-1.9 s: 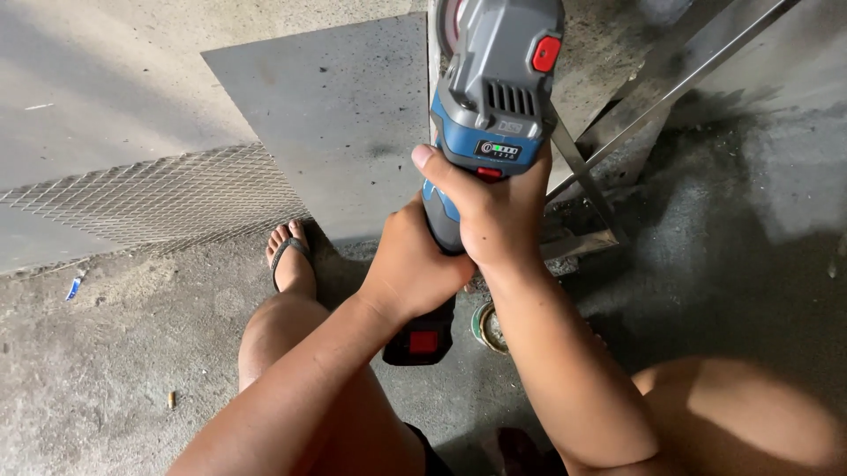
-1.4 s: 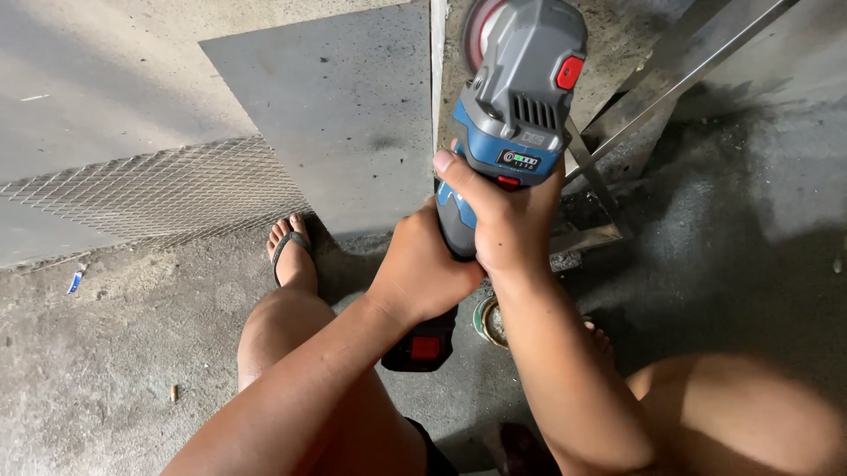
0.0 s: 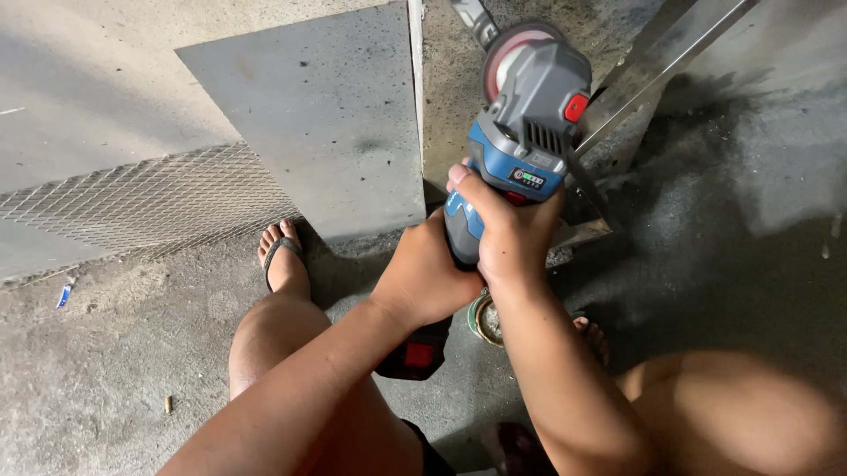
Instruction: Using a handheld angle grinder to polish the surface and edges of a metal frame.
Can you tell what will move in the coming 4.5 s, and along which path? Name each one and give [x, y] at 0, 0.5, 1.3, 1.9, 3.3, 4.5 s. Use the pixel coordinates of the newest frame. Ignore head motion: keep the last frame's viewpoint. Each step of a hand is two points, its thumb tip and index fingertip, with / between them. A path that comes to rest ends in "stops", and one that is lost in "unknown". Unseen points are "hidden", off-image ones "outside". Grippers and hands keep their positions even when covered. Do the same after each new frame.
blue and gray cordless angle grinder: [500, 181] [469, 141] [490, 181] [510, 193] [485, 164] [484, 186]
left hand: [490, 267]/[467, 231] [471, 244]/[454, 201] [481, 268]/[464, 239] [490, 280]/[468, 251] [469, 253]/[456, 221] [480, 274]/[457, 240]
right hand: [450, 165]/[484, 151] [423, 139]/[456, 90] [438, 166]/[470, 150] [469, 178]/[510, 162] [419, 142]/[470, 115] [427, 170]/[470, 151]

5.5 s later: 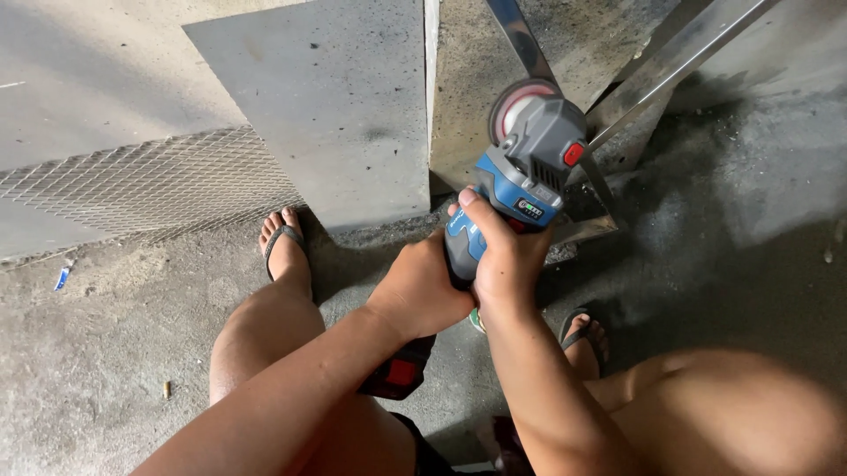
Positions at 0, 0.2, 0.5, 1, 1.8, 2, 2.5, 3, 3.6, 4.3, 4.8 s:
blue and gray cordless angle grinder: [502, 206] [503, 208] [493, 199] [497, 206] [503, 199] [506, 202] [491, 185] [490, 175] [494, 173] [486, 145] [483, 153]
left hand: [482, 291]/[460, 262] [483, 290]/[459, 259] [491, 280]/[463, 249] [487, 295]/[465, 259] [494, 284]/[474, 242] [490, 289]/[473, 250] [485, 274]/[469, 240] [483, 268]/[469, 230] [480, 268]/[468, 224] [473, 244]/[459, 215] [476, 246]/[456, 212]
right hand: [466, 187]/[497, 180] [469, 187]/[495, 183] [446, 184]/[474, 177] [450, 191]/[480, 185] [456, 181]/[499, 162] [459, 187]/[496, 172] [436, 170]/[481, 142] [432, 158]/[469, 142] [435, 154]/[475, 135] [418, 129]/[475, 92] [414, 135]/[465, 98]

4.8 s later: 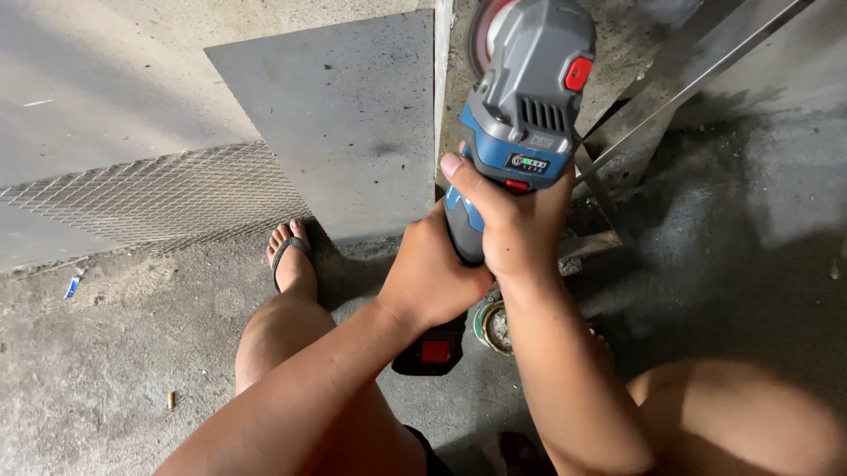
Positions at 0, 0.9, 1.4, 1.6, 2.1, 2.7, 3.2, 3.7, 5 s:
blue and gray cordless angle grinder: [503, 172] [525, 172] [514, 175] [523, 191] [536, 210] [546, 204] [549, 199] [532, 177] [540, 190]
left hand: [493, 261]/[473, 226] [502, 264]/[484, 219] [493, 269]/[479, 232] [494, 281]/[473, 237] [501, 292]/[475, 245] [507, 286]/[482, 238] [514, 282]/[486, 234] [509, 264]/[485, 217] [514, 278]/[487, 225]
right hand: [438, 155]/[488, 120] [468, 152]/[510, 137] [469, 168]/[498, 131] [476, 176]/[515, 152] [502, 188]/[543, 176] [511, 181]/[556, 168] [512, 178]/[551, 162] [468, 161]/[513, 141] [495, 171]/[537, 153]

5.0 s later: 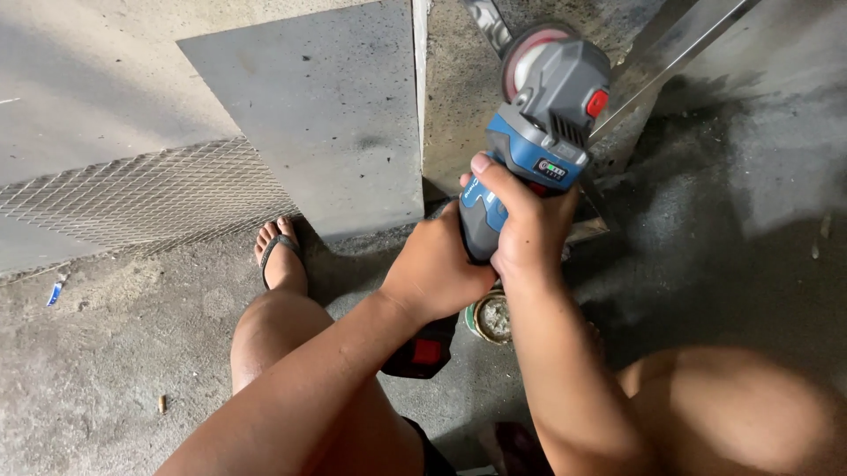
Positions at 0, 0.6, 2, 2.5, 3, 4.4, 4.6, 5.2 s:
blue and gray cordless angle grinder: [520, 173] [507, 178] [479, 131] [503, 178] [507, 178] [503, 210] stops
left hand: [497, 262]/[471, 212] [489, 268]/[471, 227] [475, 239]/[457, 197] [485, 269]/[470, 231] [492, 267]/[470, 222] [483, 276]/[465, 238] [479, 278]/[463, 241] [476, 283]/[459, 246]
right hand: [473, 154]/[515, 136] [448, 163]/[494, 142] [435, 135]/[455, 90] [453, 170]/[488, 141] [455, 169]/[493, 145] [469, 193]/[514, 176] [472, 193]/[517, 176] [471, 191]/[501, 184]

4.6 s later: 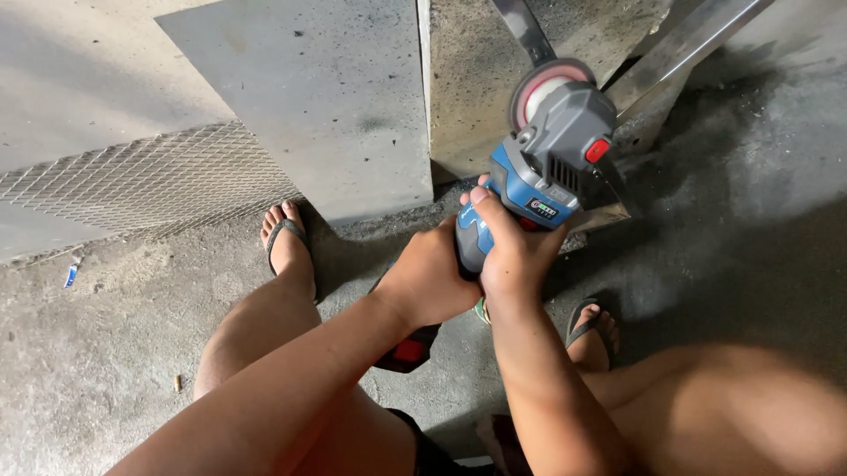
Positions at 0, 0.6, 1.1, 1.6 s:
blue and gray cordless angle grinder: [513, 206] [512, 205] [506, 189] [476, 174]
left hand: [486, 277]/[469, 236] [483, 283]/[466, 241] [489, 273]/[465, 228] [473, 260]/[446, 212]
right hand: [478, 186]/[528, 166] [476, 184]/[510, 175] [460, 170]/[496, 154] [412, 151]/[447, 127]

